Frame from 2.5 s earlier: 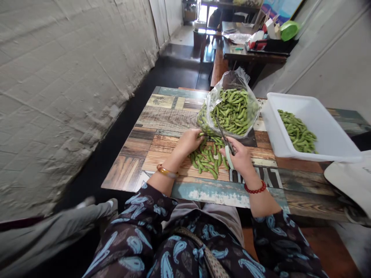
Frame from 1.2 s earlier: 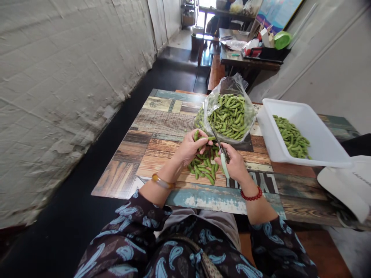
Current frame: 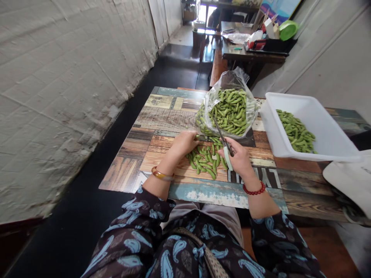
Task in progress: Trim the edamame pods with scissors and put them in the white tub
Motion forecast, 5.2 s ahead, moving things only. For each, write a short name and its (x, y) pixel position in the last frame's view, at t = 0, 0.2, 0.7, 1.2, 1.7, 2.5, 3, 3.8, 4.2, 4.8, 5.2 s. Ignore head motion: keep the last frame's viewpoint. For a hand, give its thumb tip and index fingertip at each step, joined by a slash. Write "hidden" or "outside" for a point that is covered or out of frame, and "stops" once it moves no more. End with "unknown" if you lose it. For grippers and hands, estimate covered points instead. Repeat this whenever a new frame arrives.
scissors with pale green handles: (225, 144) (224, 143) (218, 144) (222, 143) (218, 143) (217, 144) (269, 132) (286, 145) (240, 151) (313, 139) (286, 143)
clear plastic bag of edamame: (229, 108) (229, 108) (229, 108) (229, 108) (229, 108) (229, 108) (229, 108) (229, 108) (229, 108) (240, 108) (250, 109)
handful of edamame pods: (198, 138) (198, 139) (199, 135) (195, 134) (199, 137) (198, 136) (225, 124) hidden hidden hidden hidden
left hand: (199, 142)/(197, 142) (197, 142)/(195, 143) (208, 133)/(203, 135) (205, 131)/(201, 130) (212, 134)/(206, 136) (211, 134)/(204, 135) (239, 124)/(233, 121) (269, 100)/(268, 100) (195, 173)/(204, 155) unknown
right hand: (217, 152)/(221, 138) (217, 152)/(221, 138) (214, 154)/(216, 141) (217, 151)/(220, 139) (214, 154)/(217, 140) (214, 154)/(217, 142) (258, 136)/(258, 127) (277, 150)/(275, 141) (233, 159)/(234, 150) (297, 147)/(314, 137) (290, 154)/(291, 142)

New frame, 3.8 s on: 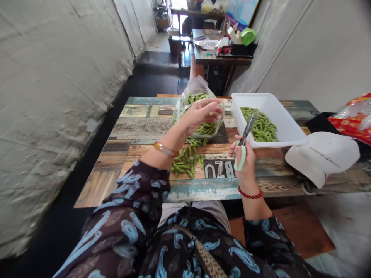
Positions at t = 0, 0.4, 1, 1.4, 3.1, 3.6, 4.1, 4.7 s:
scissors with pale green handles: (243, 140) (210, 150) (265, 132) (249, 137) (166, 111) (169, 117) (163, 111) (159, 111)
white plastic tub: (265, 120) (265, 120) (265, 120) (265, 120) (125, 121) (132, 111) (136, 108) (136, 104)
clear plastic bag of edamame: (199, 110) (199, 110) (208, 111) (217, 112) stops
left hand: (220, 105)/(222, 104) (174, 177)/(181, 159) unknown
right hand: (236, 146)/(236, 138) (204, 159)/(207, 151) (255, 140)/(266, 131) (254, 146)/(252, 136) (158, 121)/(162, 112) (156, 117)/(165, 119) (155, 108)/(158, 112) (152, 104)/(154, 111)

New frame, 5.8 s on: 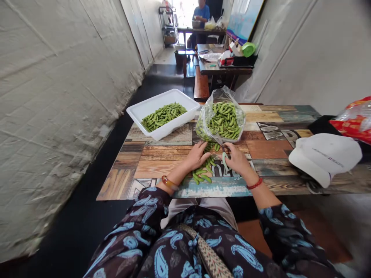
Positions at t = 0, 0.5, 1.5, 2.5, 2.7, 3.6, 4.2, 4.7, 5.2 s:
scissors with pale green handles: (223, 149) (219, 142) (223, 148) (210, 132) (211, 134) (203, 147) (204, 147) (217, 139) (216, 139)
loose pile of edamame pods: (203, 168) (203, 161) (216, 155) (213, 156) stops
small bunch of edamame pods: hidden hidden hidden hidden (190, 142) (189, 141) (192, 143) (194, 142) (206, 149)
left hand: (209, 152)/(206, 141) (198, 179)/(193, 151) (205, 147)/(209, 148) (178, 144)/(184, 140) (190, 147)/(194, 149) (195, 139)/(194, 139) (198, 141)/(198, 143) (198, 145)/(197, 144) (208, 152)/(208, 152)
right hand: (220, 155)/(222, 145) (215, 150)/(217, 141) (224, 155)/(222, 147) (203, 138)/(205, 130) (205, 139)/(206, 132) (203, 155)/(202, 144) (203, 156)/(203, 145) (211, 147)/(213, 136) (211, 145)/(213, 135)

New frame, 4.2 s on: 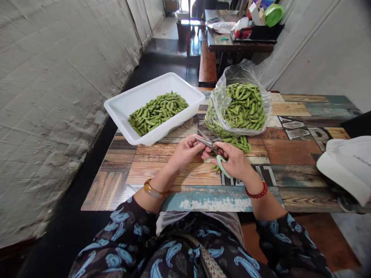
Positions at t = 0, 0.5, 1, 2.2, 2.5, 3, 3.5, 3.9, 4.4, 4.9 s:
scissors with pale green handles: (213, 148) (231, 139) (230, 138) (217, 148) (216, 148) (232, 140) (231, 139) (229, 140) (225, 143) (220, 144)
small bunch of edamame pods: (199, 144) (201, 143) (215, 149) (200, 143) (199, 143) (199, 138) (223, 152) (206, 141) (196, 140) (198, 143)
left hand: (208, 144)/(207, 145) (205, 147)/(205, 145) (217, 154)/(217, 154) (212, 144)/(211, 146) (210, 143)/(208, 146) (203, 142)/(204, 137) (228, 157)/(226, 155) (211, 143)/(206, 145) (207, 138)/(203, 140) (209, 138)/(208, 142)
right hand: (212, 160)/(213, 146) (223, 149)/(225, 135) (223, 147)/(226, 133) (214, 159)/(214, 145) (215, 159)/(214, 145) (224, 149)/(225, 135) (225, 147)/(227, 132) (222, 150)/(224, 135) (219, 152)/(220, 139) (217, 156)/(217, 142)

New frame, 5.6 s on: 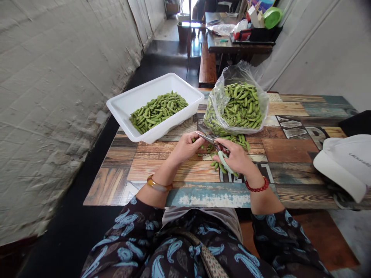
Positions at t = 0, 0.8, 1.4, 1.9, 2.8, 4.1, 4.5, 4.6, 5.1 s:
scissors with pale green handles: (216, 145) (215, 145) (227, 137) (227, 138) (217, 141) (229, 139) (225, 138) stops
small bunch of edamame pods: (196, 140) (197, 141) (219, 151) (204, 140) (201, 143) (212, 151) (216, 156) (215, 154) (197, 136)
left hand: (208, 139)/(209, 144) (210, 141)/(207, 147) (227, 157)/(225, 159) (209, 139)/(205, 140) (208, 133)/(207, 137) (222, 154)/(221, 155) (219, 169)/(221, 168) (220, 166)/(221, 165) (202, 132)/(198, 132)
right hand: (213, 156)/(213, 143) (214, 156)/(213, 143) (220, 146)/(223, 132) (220, 147)/(222, 133) (214, 153)/(215, 139) (221, 145)/(223, 132) (218, 147)/(220, 134) (218, 147)/(220, 134) (217, 150)/(217, 136)

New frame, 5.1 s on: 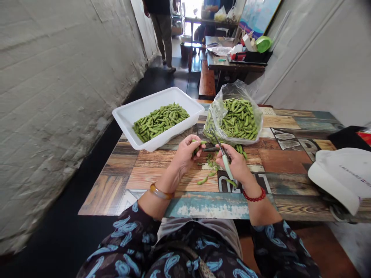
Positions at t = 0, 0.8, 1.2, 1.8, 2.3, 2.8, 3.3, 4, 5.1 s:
small bunch of edamame pods: (198, 146) (199, 149) (200, 149) (199, 147) (210, 159) (210, 160) (200, 147) (200, 149) (202, 150)
left hand: (203, 142)/(199, 142) (209, 144)/(203, 144) (209, 144)/(204, 145) (209, 144)/(204, 144) (218, 164)/(216, 164) (217, 165)/(212, 165) (209, 143)/(207, 147) (208, 147)/(206, 148) (208, 148)/(208, 153)

